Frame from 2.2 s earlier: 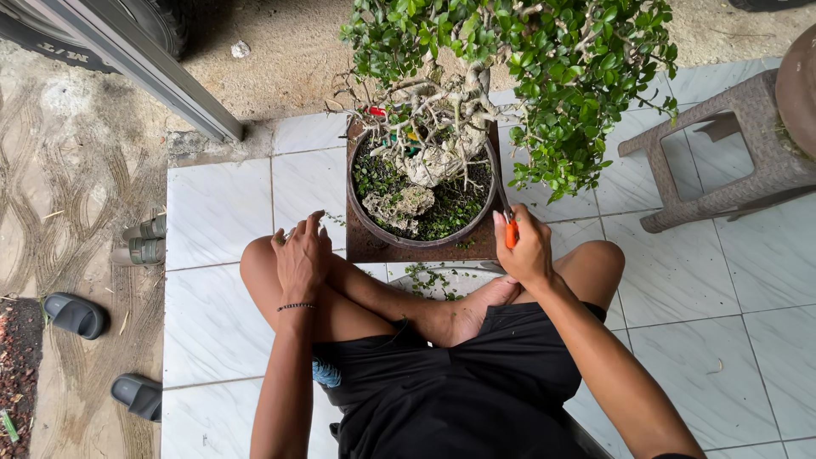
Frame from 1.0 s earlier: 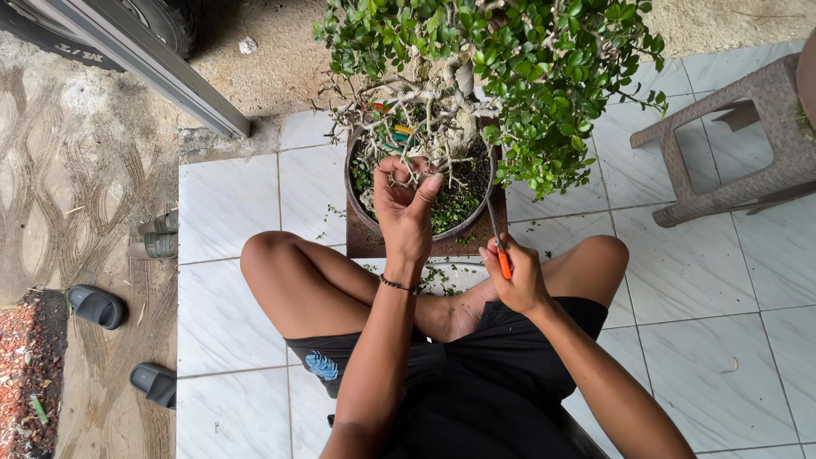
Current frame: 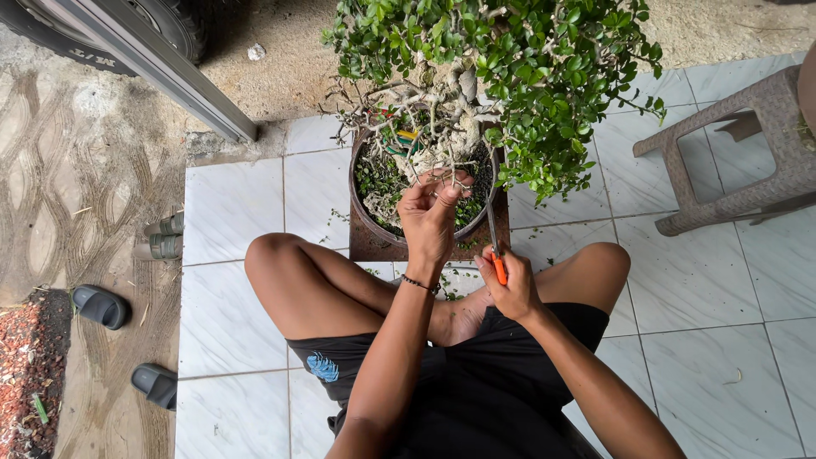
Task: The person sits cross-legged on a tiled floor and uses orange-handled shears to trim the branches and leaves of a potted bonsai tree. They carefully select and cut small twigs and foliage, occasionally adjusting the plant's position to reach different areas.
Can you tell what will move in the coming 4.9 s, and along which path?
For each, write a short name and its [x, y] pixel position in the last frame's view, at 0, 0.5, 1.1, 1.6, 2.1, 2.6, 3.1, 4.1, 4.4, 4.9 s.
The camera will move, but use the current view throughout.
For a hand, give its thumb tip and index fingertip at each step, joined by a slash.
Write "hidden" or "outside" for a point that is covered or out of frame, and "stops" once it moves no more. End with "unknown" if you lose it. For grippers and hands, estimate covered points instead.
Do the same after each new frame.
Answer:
orange-handled shears: [497, 259] [493, 261] [495, 261] [499, 259] [497, 261] [497, 261] [496, 264] [482, 276] [463, 286] [487, 279]
left hand: [458, 188]/[447, 173] [449, 187]/[450, 178] [467, 178]/[471, 162] [471, 170]/[478, 165] [462, 164]/[472, 160] [460, 167]/[469, 154] [467, 162]/[471, 160] [183, 257]/[189, 253] [218, 239]/[203, 225] [390, 144]/[371, 123]
right hand: [478, 258]/[485, 269] [473, 259]/[481, 269] [474, 260]/[480, 271] [477, 260]/[482, 271] [475, 261]/[481, 272] [476, 263]/[482, 273] [474, 262]/[482, 275] [464, 285]/[467, 290] [441, 300]/[448, 309] [462, 302]/[470, 313]

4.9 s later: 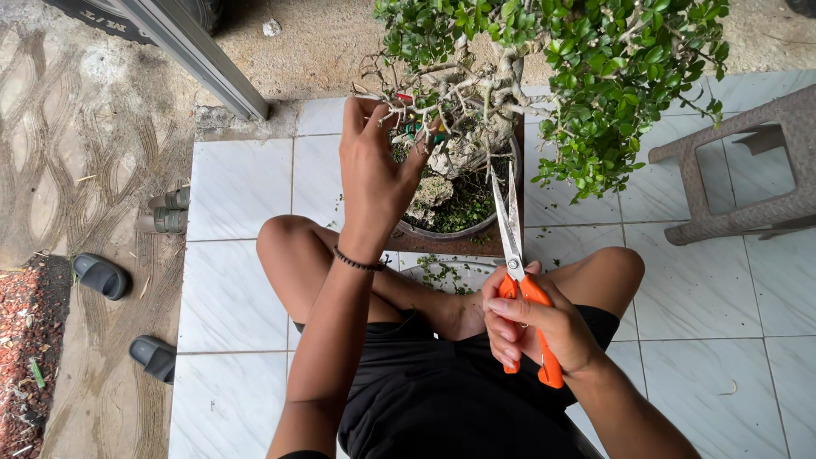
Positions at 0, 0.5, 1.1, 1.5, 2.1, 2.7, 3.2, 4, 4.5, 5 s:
orange-handled shears: [518, 278] [515, 283] [505, 256] [507, 234] [479, 227] [478, 226] [478, 225] [462, 230] [477, 239] [498, 212]
left hand: [428, 131]/[409, 107] [432, 124]/[423, 102] [435, 141]/[423, 118] [435, 140]/[420, 117] [435, 148]/[420, 124] [434, 147]/[420, 125] [435, 146]/[425, 126] [435, 151]/[429, 127] [438, 142]/[420, 114] [432, 147]/[417, 124]
right hand: [491, 300]/[497, 311] [489, 308]/[492, 316] [485, 267]/[463, 275] [496, 239]/[474, 267] [478, 216]/[464, 261] [480, 214]/[464, 258] [472, 218]/[456, 262] [449, 225]/[433, 263] [469, 240]/[449, 275] [503, 225]/[511, 214]

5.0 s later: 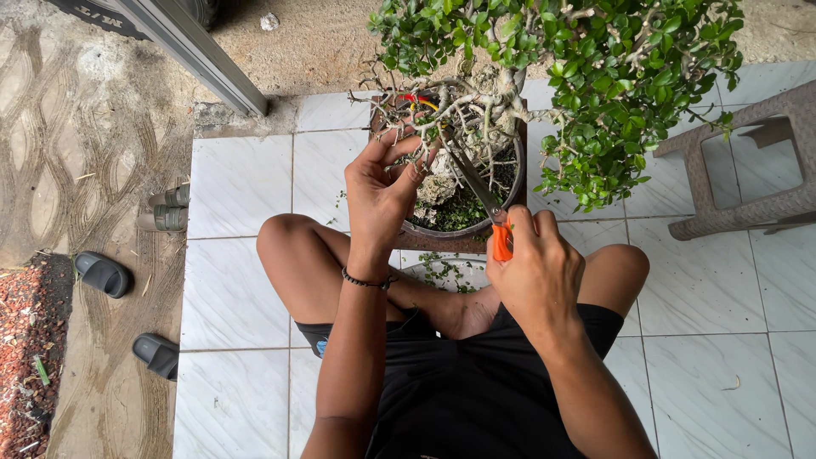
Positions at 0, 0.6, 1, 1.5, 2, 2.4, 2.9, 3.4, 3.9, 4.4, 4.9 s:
orange-handled shears: [497, 219] [503, 220] [498, 228] [486, 220] [480, 217] [546, 255] [503, 236] [493, 220] [475, 240] [457, 240] [455, 237]
left hand: [430, 154]/[415, 130] [427, 158]/[412, 133] [417, 152]/[405, 118] [430, 133]/[410, 104] [427, 134]/[403, 100] [420, 122]/[415, 137] [403, 135]/[396, 123] [413, 144]/[399, 115] [416, 116]/[410, 99] [407, 122]/[386, 113] [408, 123]/[383, 117]
right hand: [502, 232]/[510, 221] [486, 214]/[494, 218] [481, 248]/[475, 252] [467, 238]/[463, 244] [463, 227]/[468, 246] [519, 265]/[514, 279] [496, 248]/[502, 244] [490, 229]/[497, 226] [454, 255]/[460, 269] [435, 252]/[437, 268] [432, 243]/[435, 267]

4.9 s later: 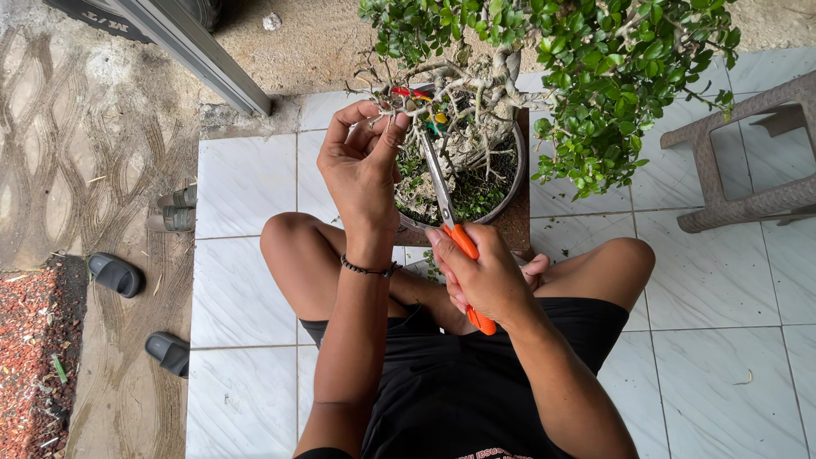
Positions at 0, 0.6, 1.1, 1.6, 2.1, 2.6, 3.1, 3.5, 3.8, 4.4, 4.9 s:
orange-handled shears: [453, 229] [447, 221] [476, 247] [494, 209] [493, 205] [491, 204] [491, 206] [489, 202] [492, 206] [493, 207] [497, 224]
left hand: [403, 116]/[378, 111] [392, 122]/[368, 120] [277, 145]/[268, 139] [275, 164]/[247, 153] [410, 151]/[410, 124] [406, 147]/[406, 116] [409, 146]/[408, 117] [410, 149]/[409, 122] [409, 147]/[408, 120] [408, 143]/[408, 118] [404, 117]/[403, 122]
right hand: [430, 236]/[433, 260] [421, 225]/[430, 253] [460, 257]/[467, 272] [499, 223]/[510, 216] [498, 217]/[507, 206] [494, 212]/[502, 209] [484, 218]/[490, 209] [488, 212]/[488, 203] [482, 220]/[479, 214] [482, 218]/[483, 219] [480, 239]/[482, 242]

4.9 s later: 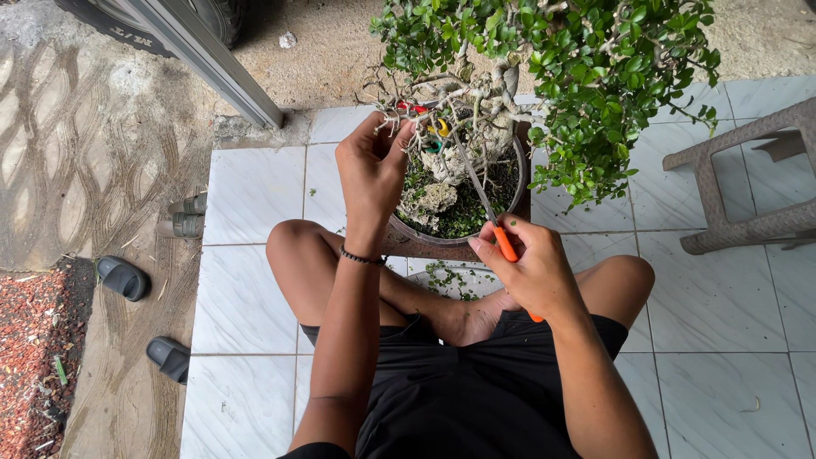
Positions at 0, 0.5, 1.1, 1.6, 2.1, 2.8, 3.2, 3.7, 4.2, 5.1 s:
orange-handled shears: [497, 229] [504, 244] [485, 240] [483, 237] [483, 238] [481, 239] [485, 239] [493, 259] [484, 232] [493, 231]
left hand: [410, 125]/[410, 130] [404, 119]/[422, 98] [409, 120]/[426, 106] [404, 123]/[437, 103] [403, 118]/[421, 117] [440, 90]/[425, 93] [390, 69]/[387, 82] [326, 181]/[348, 207] [438, 187]/[428, 167] [434, 184]/[429, 172]
right hand: [480, 243]/[483, 246] [482, 257]/[489, 265] [469, 249]/[488, 260] [466, 248]/[490, 260] [465, 247]/[491, 261] [463, 248]/[489, 260] [465, 250]/[478, 255] [477, 274]/[479, 274] [468, 241]/[469, 243] [488, 231]/[491, 230]

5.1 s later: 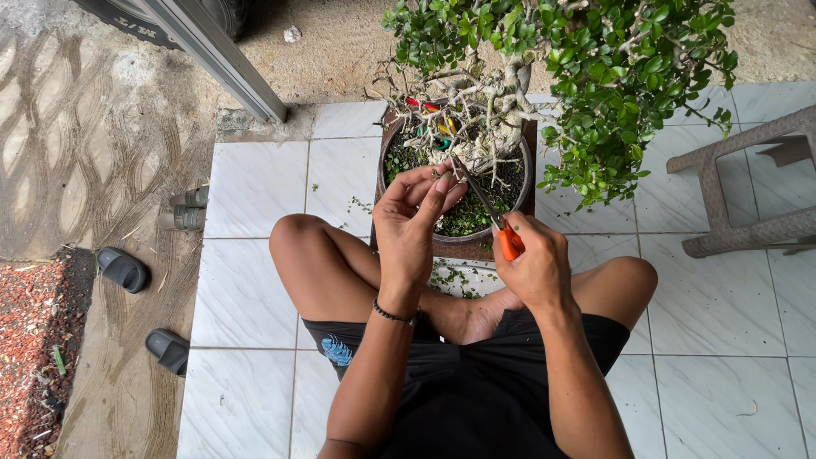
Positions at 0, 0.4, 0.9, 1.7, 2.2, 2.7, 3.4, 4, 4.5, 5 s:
orange-handled shears: [502, 229] [509, 229] [510, 265] [610, 274] [607, 271] [607, 273] [606, 271] [605, 273] [534, 206] [515, 224]
potted bonsai tree: [502, 117] [502, 117] [502, 117] [502, 117] [502, 117] [502, 117] [502, 117] [502, 117] [503, 106] [487, 110]
left hand: [446, 181]/[441, 169] [445, 180]/[440, 169] [442, 176]/[442, 167] [450, 156]/[458, 155] [428, 174]/[437, 171] [347, 183]/[354, 204] [349, 167]/[324, 144] [380, 210]/[358, 203] [415, 220]/[387, 207] [393, 205]/[372, 189]
right hand: [497, 230]/[500, 228] [508, 233]/[509, 226] [491, 270]/[494, 263] [602, 267]/[594, 258] [600, 263]/[589, 251] [602, 263]/[596, 251] [597, 263]/[591, 251] [590, 260]/[587, 248] [529, 174]/[537, 182] [527, 192]/[520, 196]

